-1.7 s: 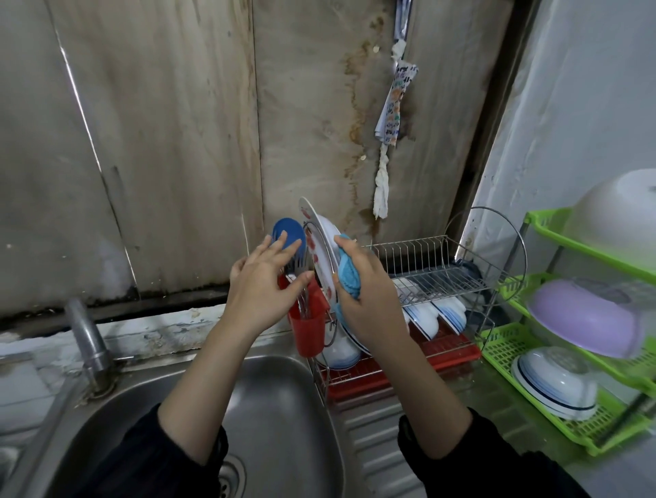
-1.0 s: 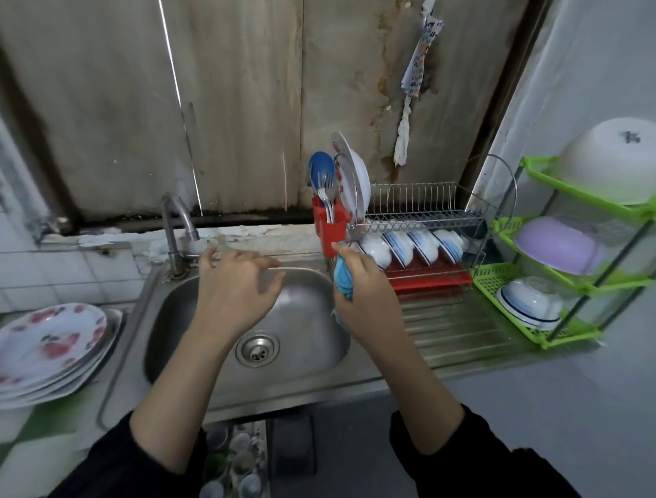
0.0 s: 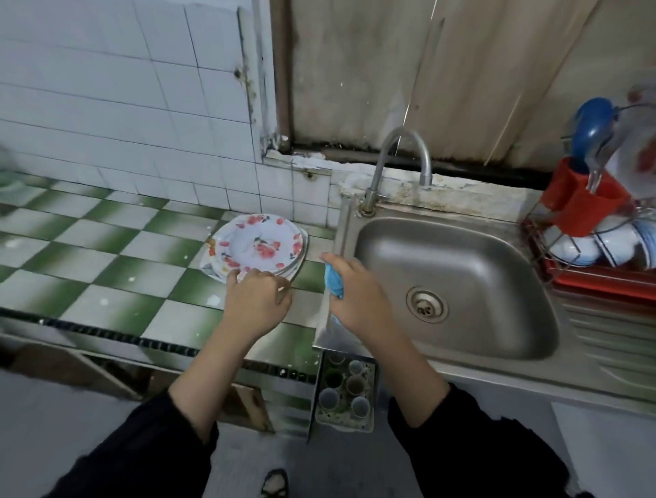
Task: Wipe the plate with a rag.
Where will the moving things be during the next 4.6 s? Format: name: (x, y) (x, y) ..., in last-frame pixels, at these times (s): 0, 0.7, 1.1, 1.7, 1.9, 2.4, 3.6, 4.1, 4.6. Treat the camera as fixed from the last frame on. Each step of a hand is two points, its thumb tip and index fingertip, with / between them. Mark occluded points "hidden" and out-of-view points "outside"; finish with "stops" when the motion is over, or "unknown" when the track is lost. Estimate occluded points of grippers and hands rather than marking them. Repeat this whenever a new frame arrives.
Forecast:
blue rag: (333, 280) (273, 259) (271, 264) (273, 268) (279, 267) (299, 226) (195, 89) (226, 125) (222, 67)
white plate with pink roses: (258, 244) (258, 241) (261, 242) (259, 246) (258, 246) (257, 239) (219, 105) (193, 107) (231, 146)
left hand: (290, 287)/(287, 280) (262, 273)/(259, 261) (255, 274)/(259, 265) (257, 274)/(257, 270) (257, 274)/(262, 261) (256, 243)/(267, 206) (136, 78)/(121, 34) (79, 53)/(59, 11) (172, 50)/(165, 0)
right hand: (336, 295)/(321, 253) (273, 267)/(270, 253) (275, 259)/(274, 260) (275, 269)/(274, 264) (274, 270)/(272, 263) (278, 216)/(270, 198) (180, 116)/(153, 79) (213, 124)/(200, 73) (199, 17)/outside

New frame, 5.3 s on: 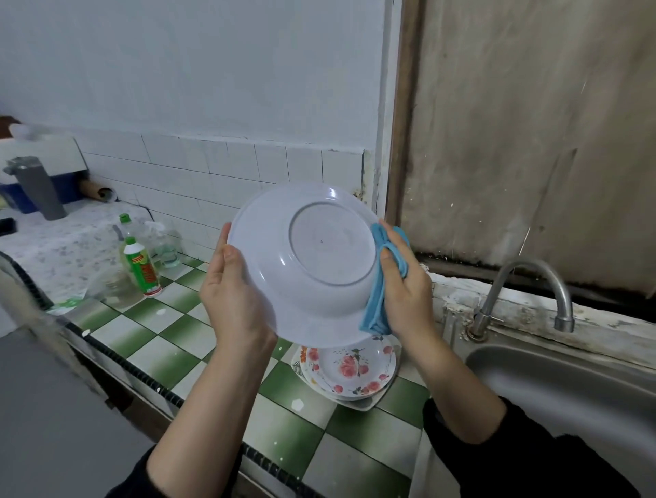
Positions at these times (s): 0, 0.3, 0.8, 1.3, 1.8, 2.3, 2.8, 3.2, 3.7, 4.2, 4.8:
blue rag: (383, 279) (385, 271) (343, 255) (312, 246) (369, 257) (391, 239) (273, 271) (295, 240) (262, 296) (272, 307) (289, 317)
white plate with pink roses: (310, 264) (308, 255) (310, 278) (302, 276) (300, 258) (301, 259) (311, 259) (325, 276) (301, 284) (298, 283) (283, 292)
left hand: (230, 250)/(226, 226) (226, 237)/(226, 212) (255, 240)/(257, 214) (269, 231)/(274, 203) (229, 212)/(249, 198) (245, 262)/(259, 258) (250, 226)/(262, 200) (266, 250)/(270, 224) (238, 264)/(241, 238) (231, 268)/(230, 239) (206, 266)/(210, 235)
right hand: (382, 248)/(383, 220) (384, 244)/(382, 212) (336, 235)/(331, 203) (301, 233)/(293, 195) (370, 223)/(367, 228) (378, 194)/(367, 203) (272, 274)/(264, 225) (288, 236)/(317, 193) (261, 292)/(261, 244) (267, 304)/(256, 254) (284, 313)/(279, 262)

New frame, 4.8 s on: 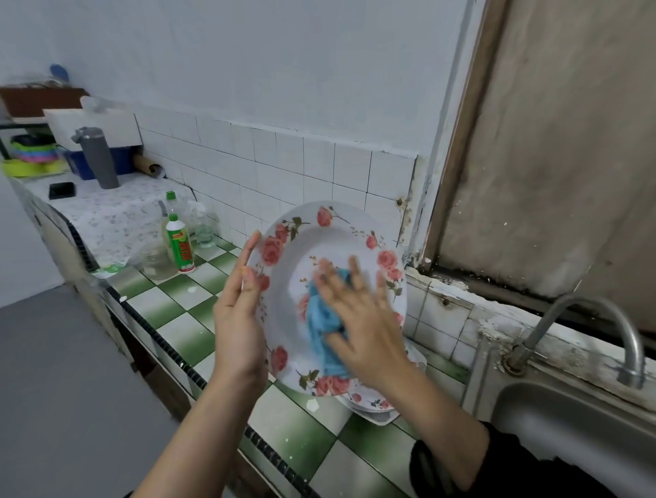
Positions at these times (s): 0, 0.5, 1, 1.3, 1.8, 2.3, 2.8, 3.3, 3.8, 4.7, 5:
blue rag: (326, 321) (303, 282) (298, 341) (344, 251) (353, 271) (335, 307) (312, 311) (311, 295) (360, 254) (382, 299) (425, 384)
white plate with pink roses: (328, 298) (347, 322) (293, 296) (325, 311) (310, 299) (329, 284) (338, 280) (355, 300) (337, 311) (303, 274) (341, 288)
left hand: (255, 260)/(262, 228) (255, 264)/(290, 243) (216, 266)/(223, 238) (269, 265)/(286, 239) (249, 255)/(259, 231) (260, 241)/(275, 216) (273, 240)/(288, 218) (300, 257)/(315, 240) (296, 261)/(321, 253) (233, 233)/(245, 212) (267, 243)/(283, 229)
right hand: (321, 317)/(323, 263) (304, 262)/(315, 216) (296, 333)/(300, 284) (347, 236)/(377, 198) (359, 261)/(371, 222) (330, 309)/(332, 259) (308, 312)/(311, 263) (302, 295)/(319, 245) (362, 241)/(404, 209) (379, 301)/(407, 261) (422, 354)/(458, 303)

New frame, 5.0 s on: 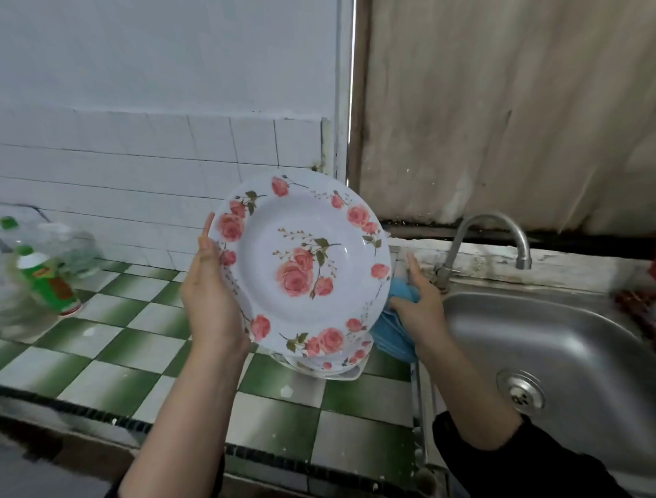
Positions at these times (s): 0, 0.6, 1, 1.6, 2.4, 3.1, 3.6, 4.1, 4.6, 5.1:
blue rag: (396, 323) (609, 461) outside outside outside outside outside outside outside outside
white plate with pink roses: (300, 264) (501, 315) outside outside outside outside outside outside stops
left hand: (207, 237)/(222, 217) (428, 281)/(443, 285) outside/(630, 343) outside outside outside outside outside outside outside/(655, 403)
right hand: (384, 300)/(402, 245) (606, 362)/outside outside outside outside outside outside outside outside outside

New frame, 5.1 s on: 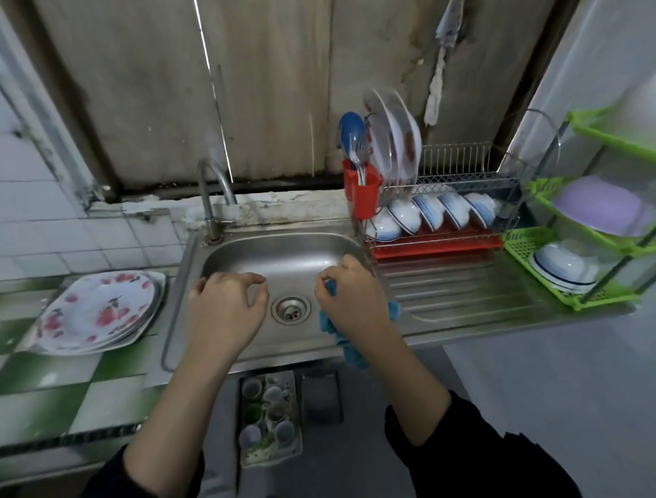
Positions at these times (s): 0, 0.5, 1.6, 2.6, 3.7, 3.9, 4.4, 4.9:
blue rag: (343, 329) (175, 329) (141, 309) (32, 182) outside outside (2, 154) outside
white plate with pink roses: (95, 310) (95, 310) (85, 301) (43, 235) outside outside outside outside
left hand: (260, 283)/(262, 279) (108, 311)/(115, 308) (93, 330)/(107, 307) outside outside outside outside outside
right hand: (322, 275)/(322, 281) (149, 281)/(156, 290) (115, 282)/(119, 279) (24, 169)/(38, 142) outside outside outside outside

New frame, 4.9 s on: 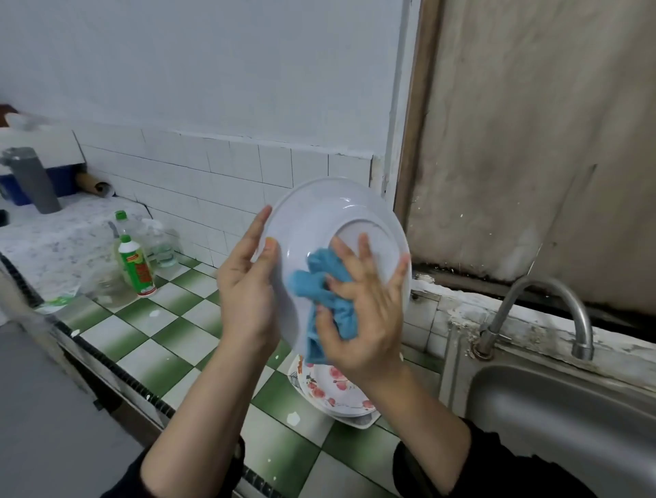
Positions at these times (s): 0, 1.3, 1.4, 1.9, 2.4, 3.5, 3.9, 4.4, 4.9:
blue rag: (324, 298) (368, 317) (392, 285) (374, 287) (322, 244) (430, 258) (369, 275) (305, 304) (322, 283)
white plate with pink roses: (336, 267) (301, 258) (312, 269) (292, 254) (296, 286) (333, 281) (310, 307) (310, 326) (286, 301)
left hand: (277, 241)/(271, 207) (217, 245)/(213, 219) (227, 242)/(228, 216) (201, 232)/(198, 202) (247, 250)/(245, 219) (259, 290)/(284, 292) (240, 288)/(241, 256) (247, 288)/(247, 255) (228, 265)/(222, 228)
right hand: (323, 290)/(324, 260) (364, 305)/(372, 272) (386, 274)/(404, 242) (372, 272)/(384, 243) (323, 202)/(318, 172) (429, 224)/(418, 235) (358, 253)/(349, 257) (314, 307)/(304, 269) (321, 294)/(312, 258)

